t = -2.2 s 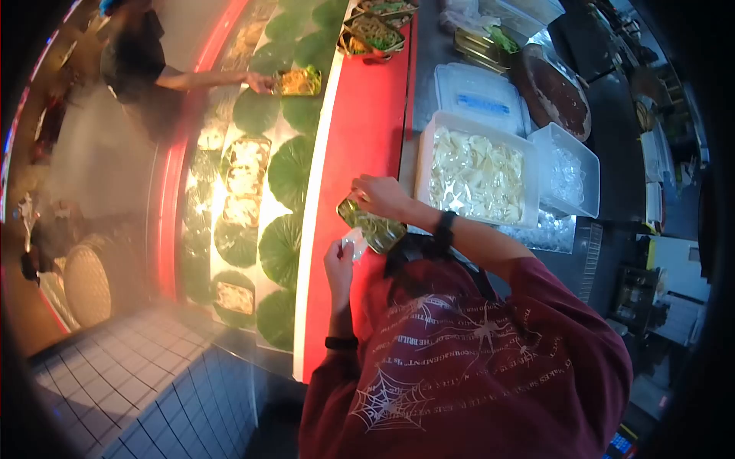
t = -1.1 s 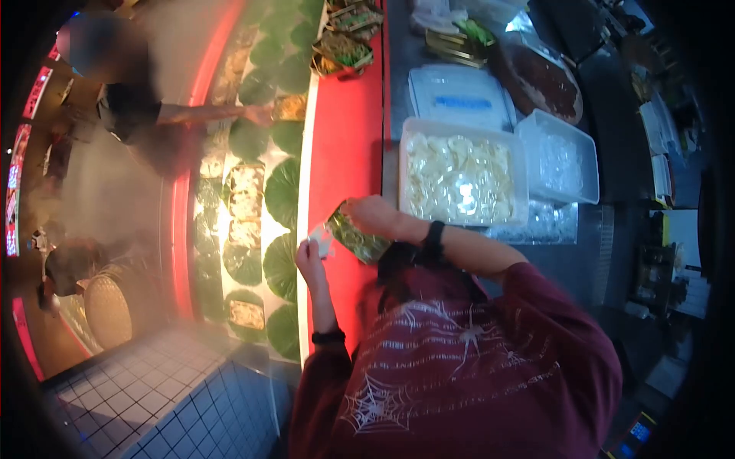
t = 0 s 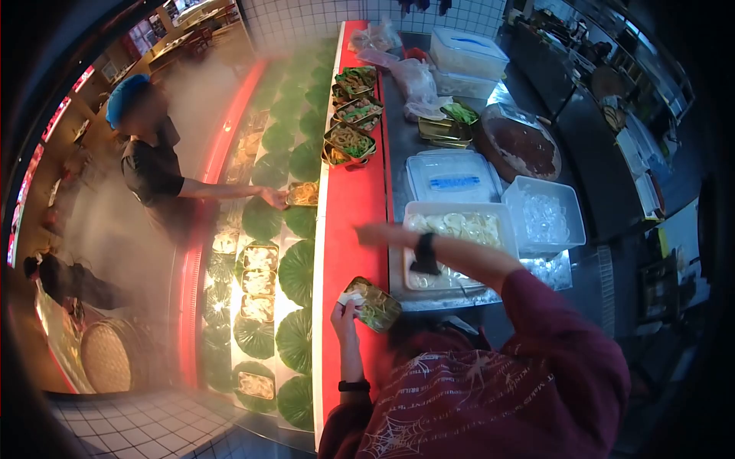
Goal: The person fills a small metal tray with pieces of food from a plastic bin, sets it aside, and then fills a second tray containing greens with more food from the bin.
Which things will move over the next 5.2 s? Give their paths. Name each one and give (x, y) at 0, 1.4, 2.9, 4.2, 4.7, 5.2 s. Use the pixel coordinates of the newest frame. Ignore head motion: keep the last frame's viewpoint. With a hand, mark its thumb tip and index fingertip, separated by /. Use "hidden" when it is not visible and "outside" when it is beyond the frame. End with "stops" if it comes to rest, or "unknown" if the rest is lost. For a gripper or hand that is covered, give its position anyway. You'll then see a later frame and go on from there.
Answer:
thin white food slice: hidden hidden hidden (456, 253) (428, 263) (387, 308)
left hand: (351, 300)/(352, 296) (354, 305)/(353, 309) (346, 306)/(342, 298) (394, 289)/(397, 285) (422, 266)/(421, 259) (382, 310)/(380, 302)
right hand: (355, 245)/(354, 230) (361, 289)/(361, 284) (455, 253)/(456, 249) (457, 253)/(457, 252) (434, 248)/(431, 253) (395, 308)/(388, 296)

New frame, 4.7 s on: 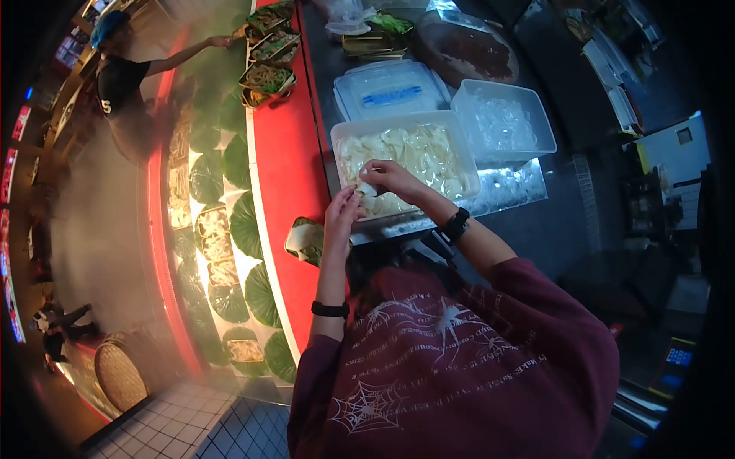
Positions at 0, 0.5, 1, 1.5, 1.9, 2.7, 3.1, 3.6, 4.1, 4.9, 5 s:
thin white food slice: (366, 189) (333, 248) (315, 249) (317, 245) stops
left hand: (355, 196)/(355, 187) (325, 252)/(322, 243) (314, 253)/(306, 247) (314, 255)/(302, 248) (310, 255)/(297, 249) (306, 252)/(301, 243) (312, 245)/(307, 236) (318, 241)/(315, 233) (317, 244)/(316, 236) (329, 230)/(330, 223) (333, 225)/(335, 218)
right hand: (365, 173)/(364, 179) (335, 248)/(325, 235) (324, 247)/(321, 237) (329, 253)/(320, 244) (394, 164)/(387, 155) (423, 177)/(421, 173) (422, 183)/(423, 183) (419, 184)/(420, 182) (416, 184)/(420, 183) (420, 174)/(422, 170) (418, 173)/(420, 170)

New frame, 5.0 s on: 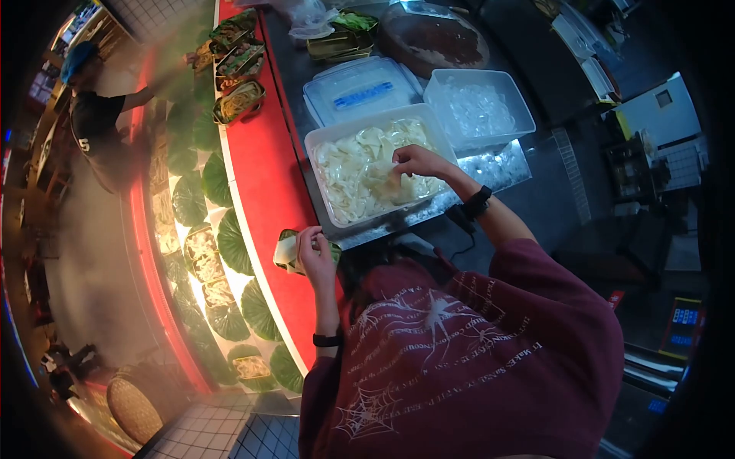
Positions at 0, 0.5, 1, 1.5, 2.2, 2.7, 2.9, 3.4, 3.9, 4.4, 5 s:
thin white food slice: (392, 181) (361, 198) (317, 242) (327, 258) (308, 253) stops
left hand: (318, 235)/(319, 228) (343, 213)/(359, 205) (314, 261)/(314, 246) (320, 269)/(316, 256) (322, 266)/(318, 257) (322, 272)/(313, 266) (322, 274)/(314, 269) (301, 277)/(292, 274) (302, 271)/(291, 264) stops
right hand: (397, 172)/(399, 168) (370, 196)/(372, 186) (331, 271)/(320, 266) (324, 248)/(324, 252) (314, 249)/(305, 239) (313, 244)/(303, 233) (315, 244)/(306, 234) (337, 254)/(327, 252) (332, 254)/(323, 253) (344, 256)/(332, 255) (383, 139)/(377, 131)

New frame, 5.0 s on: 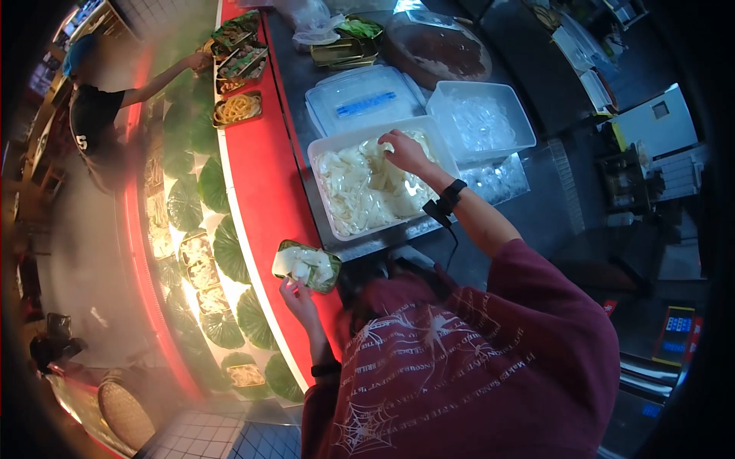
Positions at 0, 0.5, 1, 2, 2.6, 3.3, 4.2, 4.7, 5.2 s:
thin white food slice: hidden hidden hidden (340, 201) (338, 278) (329, 280) (314, 267) (323, 273) (323, 271)
left hand: (300, 282)/(288, 277) (299, 289)/(286, 284) (293, 293)/(279, 287) (291, 281)/(287, 271) (333, 286)/(334, 285) (325, 294)/(329, 300) (314, 285)/(314, 290) (316, 285)/(318, 291) (313, 283)/(313, 294)
right hand: (387, 151)/(381, 143) (342, 175)/(338, 169) (343, 179)/(346, 178) (342, 210)/(344, 207) (345, 288)/(350, 286) (333, 285)/(336, 280) (308, 273)/(311, 265) (328, 276)/(321, 271) (332, 276)/(322, 271)

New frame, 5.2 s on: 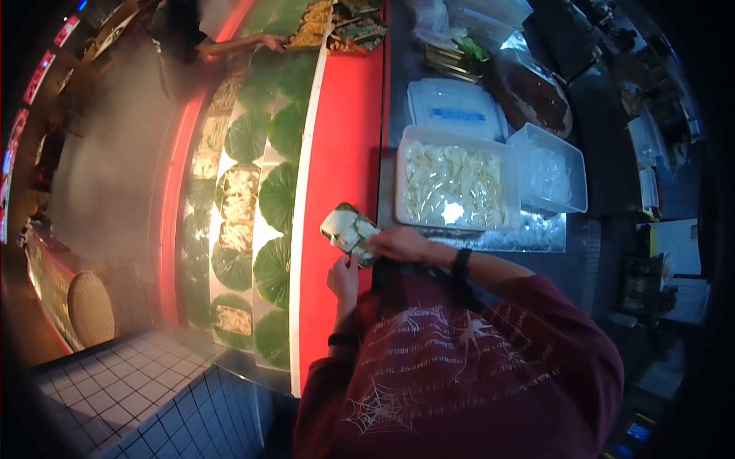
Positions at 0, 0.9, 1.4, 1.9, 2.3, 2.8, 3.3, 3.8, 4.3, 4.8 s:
left hand: (356, 253)/(350, 264) (345, 257)/(352, 270) (323, 274)/(335, 283) (313, 288)/(321, 292) (325, 298)/(334, 302) (310, 279)/(317, 283) (315, 273)/(322, 278) (315, 272)/(322, 277) (314, 272)/(321, 277) (330, 270)/(333, 272)
right hand: (381, 252)/(373, 244) (442, 183)/(436, 176) (377, 30)/(375, 19) (337, 21)/(345, 24) (275, 40)/(275, 37) (351, 202)/(332, 203) (442, 223)/(428, 215) (444, 233)/(435, 224) (441, 234)/(432, 225) (482, 196)/(479, 193)

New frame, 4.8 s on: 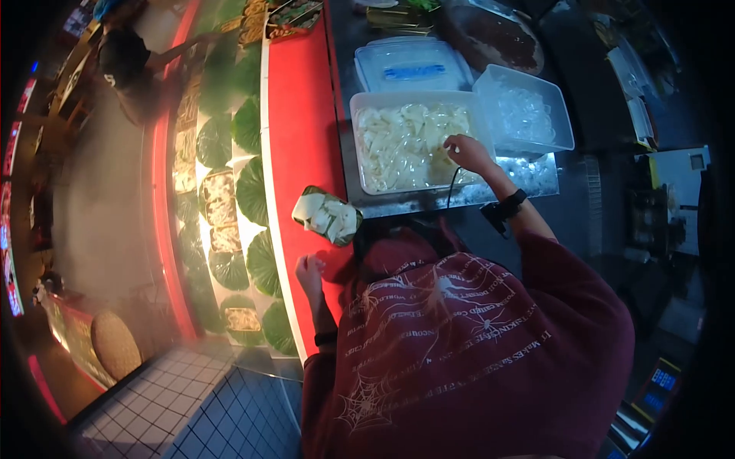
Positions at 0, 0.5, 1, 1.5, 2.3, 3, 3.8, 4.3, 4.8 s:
small metal tray lined with lettuce and ice: (326, 216) (326, 216) (330, 216) (329, 215) (324, 215) (324, 215) (311, 193) (284, 168) (293, 162)
thin white food slice: (309, 208) (308, 207) (311, 210) (310, 211) (305, 208) (305, 208) (292, 188) hidden hidden
thin white food slice: hidden hidden hidden (415, 162) (340, 206) (335, 225) (325, 193) hidden hidden
left hand: (310, 254)/(315, 256) (317, 233)/(318, 234) (325, 233)/(326, 234) (325, 233)/(325, 235) (310, 242)/(312, 242) (319, 243)/(322, 243) (308, 209)/(309, 211) (281, 183)/(279, 184) (313, 206)/(311, 205)
right hand: (451, 151)/(447, 147) (452, 150)/(448, 148) (418, 160)/(417, 156) (422, 155)/(423, 151) (352, 198)/(352, 197) (343, 219)/(336, 204) (411, 222)/(402, 214) (486, 191)/(476, 182) (561, 65)/(552, 60)

